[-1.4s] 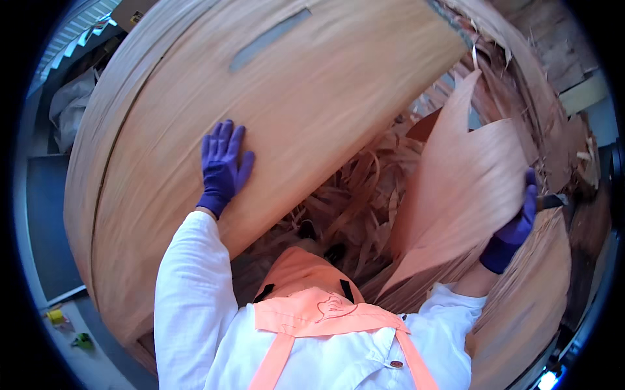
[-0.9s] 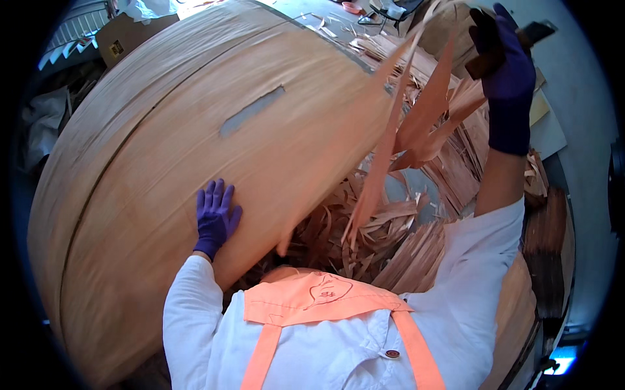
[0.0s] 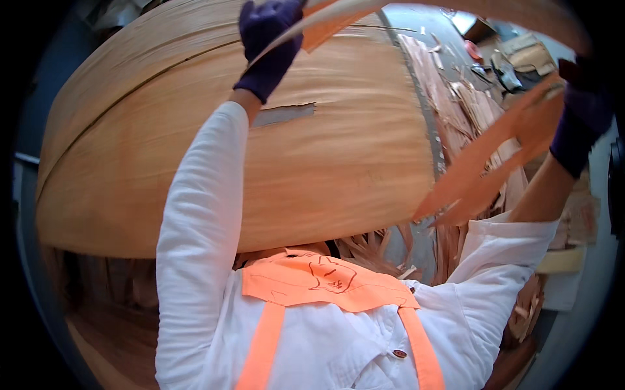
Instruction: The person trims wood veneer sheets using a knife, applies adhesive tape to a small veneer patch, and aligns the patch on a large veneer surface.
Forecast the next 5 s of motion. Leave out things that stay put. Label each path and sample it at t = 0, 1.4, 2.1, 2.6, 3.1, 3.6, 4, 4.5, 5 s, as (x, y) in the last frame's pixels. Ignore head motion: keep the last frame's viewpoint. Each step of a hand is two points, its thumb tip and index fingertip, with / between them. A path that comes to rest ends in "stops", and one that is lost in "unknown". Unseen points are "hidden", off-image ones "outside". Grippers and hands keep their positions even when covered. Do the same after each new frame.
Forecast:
wooden-handled knife: (572, 70) (386, 145) (312, 118) (227, 121) (225, 119) (207, 113) (216, 116) (246, 126) (281, 124)
reddish veneer patch piece: (459, 19) (286, 119) (273, 108) (261, 106) (254, 103) stops
left hand: (290, 12)/(296, 1) (261, 133)/(261, 116) (228, 124)/(221, 108) (201, 122)/(191, 111) (201, 120)/(192, 108) (202, 119)/(193, 110) (202, 120)/(193, 109) (206, 121)/(198, 107) (224, 129)/(219, 112)

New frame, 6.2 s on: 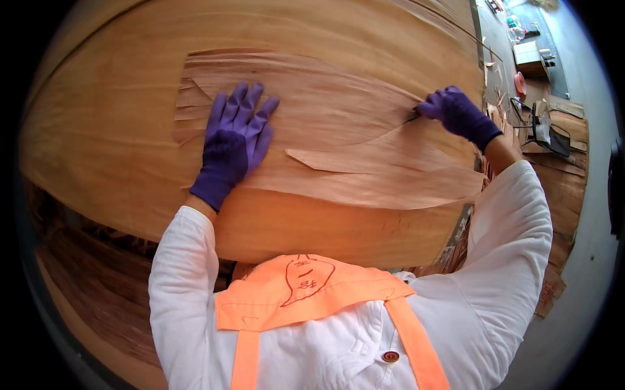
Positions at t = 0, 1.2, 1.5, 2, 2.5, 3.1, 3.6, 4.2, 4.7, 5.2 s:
wooden-handled knife: (421, 112) (197, 70) (198, 68) (259, 55) (299, 59) (404, 102) (426, 129) (460, 139) (311, 97) (313, 107)
left hand: (269, 128)/(275, 99) (275, 128)/(272, 97) (276, 127)/(272, 96) (273, 126)/(271, 93) (273, 126)/(271, 94) (269, 127)/(269, 94) (269, 125)/(269, 93) (271, 123)/(271, 91) (267, 124)/(266, 92) (265, 124)/(264, 91)
right hand: (437, 110)/(428, 110) (235, 62)/(227, 57) (233, 63)/(224, 56) (285, 47)/(284, 45) (325, 62)/(322, 54) (416, 113)/(415, 103) (432, 138)/(435, 128) (455, 140)/(456, 129) (346, 103)/(353, 81) (443, 166)/(448, 158)

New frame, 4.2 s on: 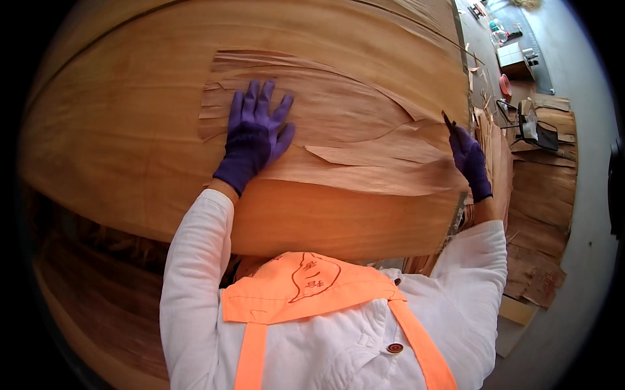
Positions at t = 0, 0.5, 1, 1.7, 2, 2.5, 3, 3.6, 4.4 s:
wooden-handled knife: (454, 133) (332, 97) (334, 108) stops
long veneer offcut: hidden hidden (375, 174) (416, 148) (468, 284) hidden hidden hidden hidden
left hand: (288, 124)/(288, 95) (284, 125)/(284, 95) (282, 125)/(282, 94) (277, 111)/(274, 89) (218, 92)/(219, 72) (148, 89)/(139, 73) (91, 26)/(106, 10) unknown
right hand: (449, 137)/(449, 127) (355, 106)/(360, 87) (441, 158)/(445, 151) (468, 221)/(471, 211) (454, 283)/(457, 285) (379, 312)/(385, 306) (394, 262)/(402, 256) (429, 238)/(435, 231) (445, 243)/(447, 237)

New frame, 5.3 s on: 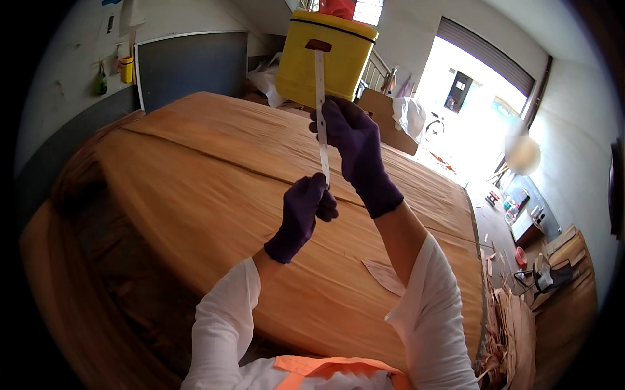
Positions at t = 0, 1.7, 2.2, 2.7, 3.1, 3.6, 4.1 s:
white adhesive tape strip: (321, 122) (363, 116) (376, 207) (379, 259) (365, 277) (362, 283) (383, 291)
left hand: (319, 173)/(324, 187) (344, 47)/(334, 58) unknown
right hand: (332, 107)/(325, 103) (380, 125)/(373, 129) (392, 122)/(389, 131) (374, 268)/(375, 272) (366, 282)/(363, 283) (364, 285)/(361, 289) (387, 293)/(384, 297)

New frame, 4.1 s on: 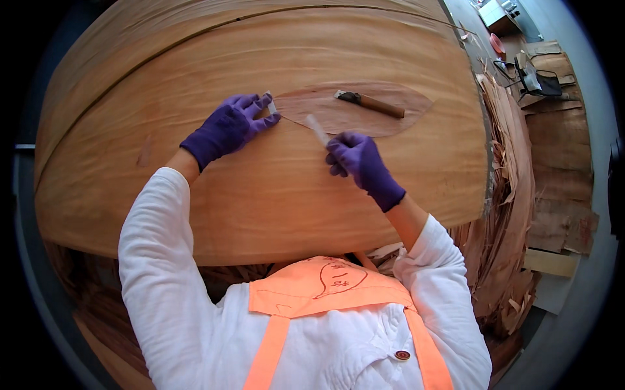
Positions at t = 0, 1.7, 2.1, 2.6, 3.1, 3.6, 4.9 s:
white adhesive tape strip: (324, 138) (462, 197) (453, 160) (435, 114) (431, 117) (431, 122) (413, 109)
left hand: (259, 122)/(275, 115) (370, 144)/(379, 132) (405, 124)/(410, 113) (413, 113)/(418, 106) (413, 113)/(426, 96) (413, 116)/(427, 107) (373, 106)/(369, 96)
right hand: (331, 141)/(330, 148) (483, 184)/(481, 179) (463, 149)/(457, 139) (439, 106)/(433, 95) (425, 103)/(425, 102) (436, 124)/(433, 128) (420, 113)/(412, 108)

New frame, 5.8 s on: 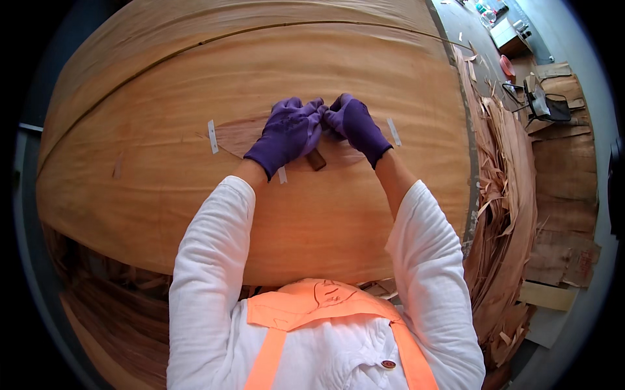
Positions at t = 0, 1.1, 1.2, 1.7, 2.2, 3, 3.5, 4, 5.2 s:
wooden-handled knife: (305, 148) (305, 148) (305, 148) (305, 148) (305, 148) (323, 117) (128, 285) (96, 299) (52, 259)
left hand: (316, 128)/(322, 109) (320, 122)/(326, 104) (312, 114)/(318, 96) (241, 131)/(229, 107) (246, 128)/(235, 106) (227, 231)/(217, 209) (123, 289)/(124, 272) (91, 297)/(90, 287) (51, 257)/(52, 253)
right hand: (326, 113)/(333, 113) (371, 145)/(386, 150) (374, 147)/(392, 150) (379, 149)/(395, 126) (372, 156)/(381, 138) (333, 129)/(337, 126) (139, 283)/(139, 278) (101, 192)/(99, 186) (43, 220)/(43, 217)

